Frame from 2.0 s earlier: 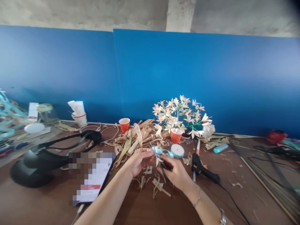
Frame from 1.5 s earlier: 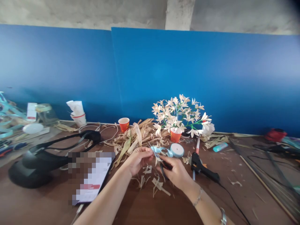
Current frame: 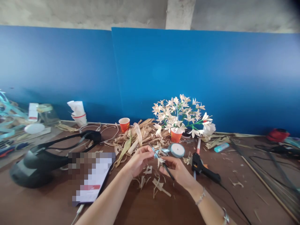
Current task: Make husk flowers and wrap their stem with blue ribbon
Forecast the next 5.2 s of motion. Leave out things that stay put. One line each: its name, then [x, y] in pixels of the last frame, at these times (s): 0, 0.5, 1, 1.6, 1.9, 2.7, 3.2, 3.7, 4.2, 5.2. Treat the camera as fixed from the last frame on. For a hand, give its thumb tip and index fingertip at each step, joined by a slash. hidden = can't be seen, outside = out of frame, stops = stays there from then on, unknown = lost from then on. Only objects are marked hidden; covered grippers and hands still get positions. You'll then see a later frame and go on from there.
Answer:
husk flower with blue-wrapped stem: [160, 161] [159, 161] [160, 161] [160, 161] [161, 162] [163, 167] [164, 169] [165, 170] [163, 170] [161, 170]
left hand: [155, 153]/[152, 153] [155, 153]/[152, 154] [155, 154]/[152, 154] [154, 151]/[152, 153] [154, 154]/[152, 154] [157, 159]/[154, 158] [157, 160]/[157, 159] [158, 162]/[158, 161] [157, 161]/[155, 160] [155, 161]/[154, 159]
right hand: [159, 170]/[157, 160] [158, 170]/[157, 158] [159, 170]/[157, 158] [160, 168]/[158, 158] [160, 171]/[158, 159] [162, 176]/[159, 167] [162, 176]/[158, 165] [163, 176]/[158, 166] [162, 173]/[160, 162] [163, 175]/[160, 167]

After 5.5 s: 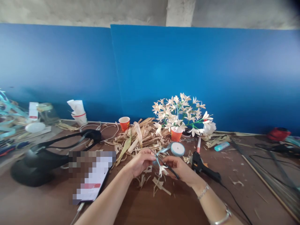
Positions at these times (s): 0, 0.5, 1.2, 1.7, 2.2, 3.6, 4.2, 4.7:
black-handled scissors: [169, 167] [169, 165] [162, 172] [162, 174] stops
husk flower with blue-wrapped stem: [162, 169] [163, 170] [153, 160] [161, 157] [162, 166] [165, 153] [164, 151] [162, 148]
light blue ribbon: [163, 150] [163, 151] [156, 175] [154, 178] [154, 178] [154, 178] [154, 178] [155, 163]
left hand: [156, 159]/[154, 158] [156, 160]/[154, 159] [149, 150]/[148, 149] [154, 152]/[151, 152] [160, 159]/[158, 159] [167, 160]/[167, 167] [166, 160]/[166, 165] [156, 154]/[159, 153]
right hand: [163, 172]/[160, 166] [163, 169]/[161, 163] [167, 176]/[164, 170] [165, 185]/[162, 172] [165, 163]/[159, 160] [165, 156]/[166, 159] [164, 157]/[166, 160] [173, 149]/[172, 151]

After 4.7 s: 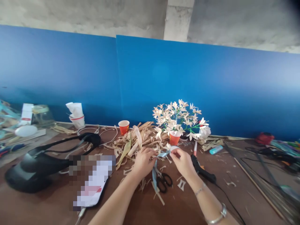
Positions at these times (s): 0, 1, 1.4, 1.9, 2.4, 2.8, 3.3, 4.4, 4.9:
light blue ribbon: [156, 166] [155, 185] [155, 171] [162, 167] [161, 163] stops
small cream husk flower: hidden hidden hidden hidden [161, 155] [160, 155] [156, 150] [148, 147] [149, 148]
left hand: [156, 158]/[158, 156] [162, 169]/[165, 172] [157, 155]/[158, 159] [156, 154]/[158, 157] [157, 157]/[157, 157] [162, 158]/[163, 159] [156, 153]/[158, 156] [150, 150]/[151, 151] [152, 151]/[152, 152]
right hand: [171, 153]/[171, 154] [164, 149]/[161, 150] [166, 160]/[161, 154] [169, 162]/[168, 161] [167, 156]/[165, 159] [163, 159]/[161, 163] [167, 159]/[167, 167] [171, 164]/[166, 167] [182, 149]/[183, 146]

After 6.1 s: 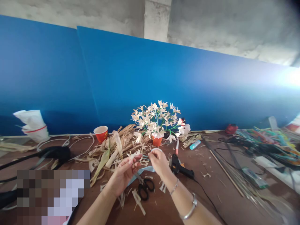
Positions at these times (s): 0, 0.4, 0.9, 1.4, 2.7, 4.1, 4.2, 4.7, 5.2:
thin stem wire: [145, 156] [144, 155] [143, 160] [141, 164] [139, 165] hidden hidden hidden hidden
right hand: [151, 154]/[150, 159] [148, 157]/[147, 163] [147, 165]/[145, 155] [146, 165]/[143, 168] [142, 168]/[140, 170] [168, 156]/[166, 156] [168, 157]/[165, 156] stops

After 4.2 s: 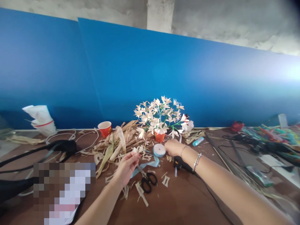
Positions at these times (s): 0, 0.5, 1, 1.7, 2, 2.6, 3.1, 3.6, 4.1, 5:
right hand: [170, 152]/[167, 152] [170, 152]/[168, 150] [169, 153]/[166, 150] [169, 144]/[168, 144] [154, 154]/[155, 156] [143, 165]/[143, 166] stops

